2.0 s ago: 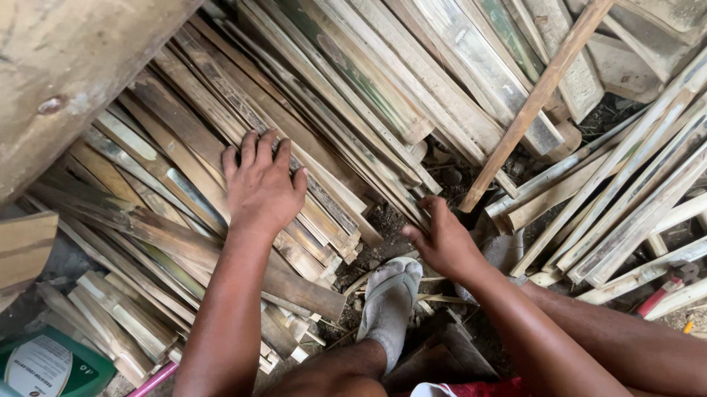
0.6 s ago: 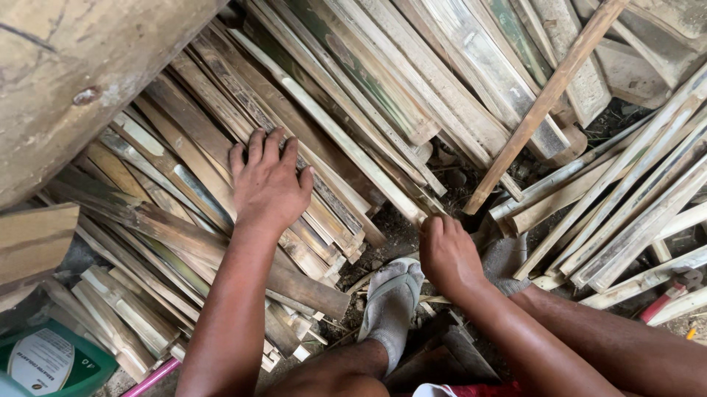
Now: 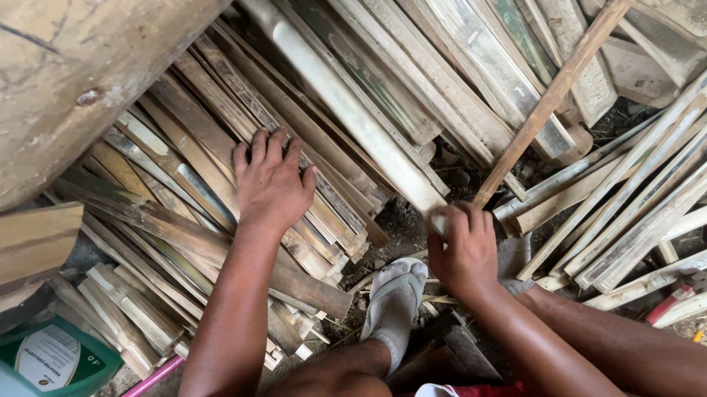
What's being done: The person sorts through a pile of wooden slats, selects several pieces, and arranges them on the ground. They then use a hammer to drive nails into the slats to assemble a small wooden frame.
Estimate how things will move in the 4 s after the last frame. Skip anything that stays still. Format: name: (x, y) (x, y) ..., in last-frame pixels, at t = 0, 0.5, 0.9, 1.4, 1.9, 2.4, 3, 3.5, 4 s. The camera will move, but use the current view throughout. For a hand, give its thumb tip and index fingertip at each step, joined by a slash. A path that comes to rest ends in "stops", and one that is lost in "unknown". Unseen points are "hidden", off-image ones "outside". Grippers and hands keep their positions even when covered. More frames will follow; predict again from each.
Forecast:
pale bamboo slat: (342, 110) (351, 91) (345, 85) stops
long reddish-brown slat: (557, 97) (557, 97) (555, 74) (569, 48) (270, 93) (289, 80) (283, 125) (605, 112) (698, 156)
dark weathered slat: (203, 244) (203, 244) (193, 223) (192, 238) (208, 214) (219, 177) (227, 198) (197, 170) (197, 170)
left hand: (309, 166)/(292, 139) (326, 162)/(306, 131) (221, 201)/(146, 201) (208, 226)/(159, 205) (215, 186)/(181, 168) (227, 165)/(197, 142) (225, 172)/(193, 151) (266, 162)/(251, 137) (467, 238)/(474, 229)
right hand: (433, 228)/(441, 208) (403, 183)/(422, 143) (479, 170)/(519, 152) (483, 177)/(505, 165) (327, 197)/(335, 167) (343, 195)/(351, 164) (363, 217)/(362, 208) (521, 225)/(534, 221) (608, 225)/(624, 223)

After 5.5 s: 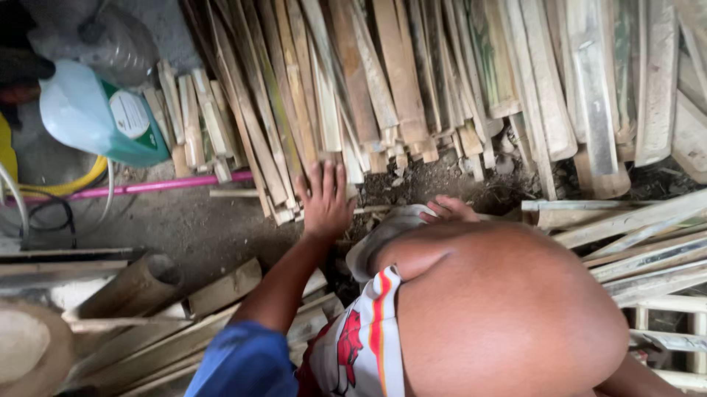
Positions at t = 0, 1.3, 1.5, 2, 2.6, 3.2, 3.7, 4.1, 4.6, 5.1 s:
bundle of bamboo slats: (652, 245) (652, 245) (652, 245) (652, 245) (652, 245) (652, 245) (652, 245) (652, 245) (652, 245) (663, 322)
left hand: (358, 201)/(341, 165) (324, 197)/(309, 168) (358, 169)/(347, 141) outside outside outside outside unknown
right hand: (461, 176)/(443, 187) (499, 228)/(491, 222) (563, 245)/(555, 234) outside outside outside outside outside outside (605, 351)/(621, 365)

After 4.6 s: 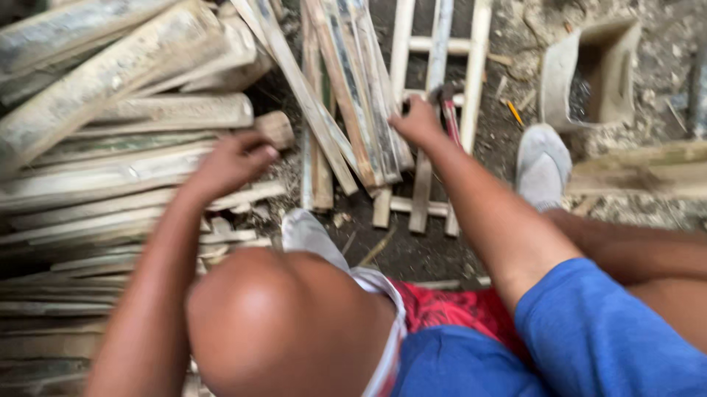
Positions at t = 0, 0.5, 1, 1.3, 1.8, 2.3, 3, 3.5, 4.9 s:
bundle of bamboo slats: (348, 83) (349, 89) (346, 85) (347, 78) (341, 63) (299, 46) (356, 21) stops
small bamboo frame: (434, 88) (434, 88) (434, 88) (434, 88) (434, 88) (434, 88) (434, 88) (434, 88) (362, 39)
red-handled claw hammer: (452, 127) (452, 127) (452, 127) (452, 127) (452, 127) (452, 127) (452, 127) (452, 127) (470, 142)
left hand: (273, 155)/(269, 150) (340, 117)/(310, 104) (344, 116)/(303, 114) (345, 114)/(321, 117) (336, 89)/(326, 89) (311, 95)/(280, 79) outside (410, 34)/(398, 10) (328, 88)/(328, 93)
right hand: (387, 117)/(406, 99) (361, 167)/(378, 144) (355, 130)/(375, 126) (344, 122)/(364, 122) (331, 111)/(346, 104) (331, 118)/(343, 96) (468, 99)/(461, 99) (479, 115)/(476, 119) (467, 166)/(478, 162)

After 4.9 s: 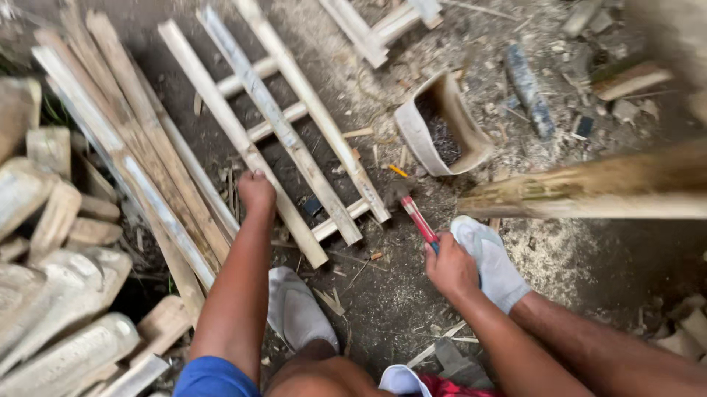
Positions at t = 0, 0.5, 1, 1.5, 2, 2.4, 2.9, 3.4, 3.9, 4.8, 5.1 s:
small bamboo frame: (279, 125) (360, 146) (360, 146) (360, 146) (360, 146) (360, 146) (360, 146) (360, 146) (339, 155) stops
red-handled claw hammer: (425, 229) (450, 254) (455, 289) (459, 311) stops
gray-tipped bamboo slat: hidden hidden (245, 118) (261, 159) (345, 158) (346, 161) (345, 151) (341, 155) (324, 163) stops
left hand: (258, 169)/(260, 171) (279, 192)/(275, 185) (266, 198)/(256, 192) (280, 242)/(277, 227) (351, 234)/(350, 228) (357, 239)/(350, 240) (361, 206)/(351, 158) (359, 199)/(342, 150) (330, 206)/(323, 204) (331, 198)/(325, 193) (328, 203)/(311, 196)
right hand: (428, 246)/(439, 237) (437, 253)/(455, 239) (452, 291)/(468, 286) (416, 256)/(422, 253) (368, 252)/(372, 243) (370, 252)/(377, 251) (376, 248)/(380, 241) (389, 254)/(389, 240) (415, 232)/(416, 221) (489, 153)/(492, 153) (464, 194)/(461, 201)

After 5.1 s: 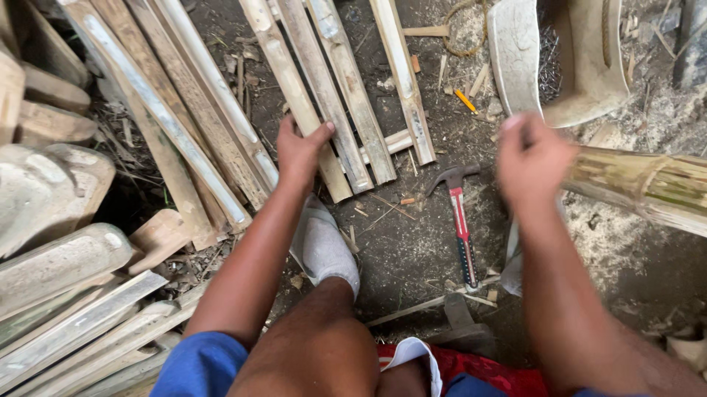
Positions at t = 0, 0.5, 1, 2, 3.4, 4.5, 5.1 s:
small bamboo frame: (340, 55) (365, 85) (365, 85) (365, 85) (365, 85) (365, 85) (314, 64)
red-handled claw hammer: (461, 228) (461, 228) (470, 230) (411, 217) (409, 219) (397, 209) (428, 275)
gray-tipped bamboo slat: (318, 68) (330, 71) (342, 82) (343, 89) (353, 91) (348, 78) (303, 72)
small metal nail: hidden (399, 218) (367, 165) (365, 155) hidden hidden hidden
left hand: (329, 127)/(305, 116) (383, 223)/(391, 211) (368, 168)/(364, 162) (362, 163)/(362, 157) (354, 147)/(374, 122) (347, 141)/(376, 122) (303, 132)/(280, 108)
right hand: (514, 120)/(507, 130) (407, 224)/(411, 219) (468, 235)/(481, 234) (409, 229)/(398, 235) (405, 226)/(401, 233) (401, 216)/(405, 224) (426, 279)/(443, 285)

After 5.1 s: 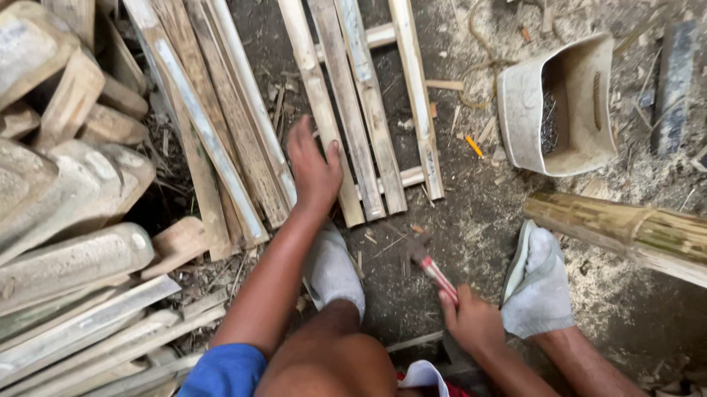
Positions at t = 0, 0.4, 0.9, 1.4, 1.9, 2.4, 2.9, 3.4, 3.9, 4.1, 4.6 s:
small bamboo frame: (362, 72) (367, 88) (402, 149) (395, 141) (403, 134) (415, 135) (398, 125) stops
red-handled claw hammer: (447, 287) (452, 291) (452, 291) (452, 291) (452, 291) (452, 291) (461, 283) (468, 277) (502, 326) (472, 278) (430, 213)
gray-tipped bamboo slat: (341, 83) (346, 94) (378, 146) (373, 139) (381, 133) (393, 137) (378, 131) (378, 131) (378, 131) (378, 131) (388, 152)
small metal nail: hidden hidden hidden hidden hidden (439, 210) (412, 229) (403, 212) (400, 197) (392, 156) (392, 154)
left hand: (331, 141)/(311, 118) (329, 142)/(333, 137) (367, 216)/(371, 211) (351, 193)/(347, 189) (383, 185)/(374, 185) (380, 195)/(357, 179) (406, 224)/(409, 221) (402, 212)/(403, 209) (396, 202)/(400, 195) (387, 162)/(390, 154) (389, 157)/(390, 155)
right hand: (443, 293)/(459, 300) (480, 227)/(488, 219) (557, 161)/(559, 149) (542, 138)/(541, 119) (553, 154)/(550, 156) (442, 216)/(440, 209) (418, 234)/(421, 229) (481, 291)/(480, 274) (522, 344)/(524, 331) (480, 295)/(486, 305) (430, 231)/(426, 239)

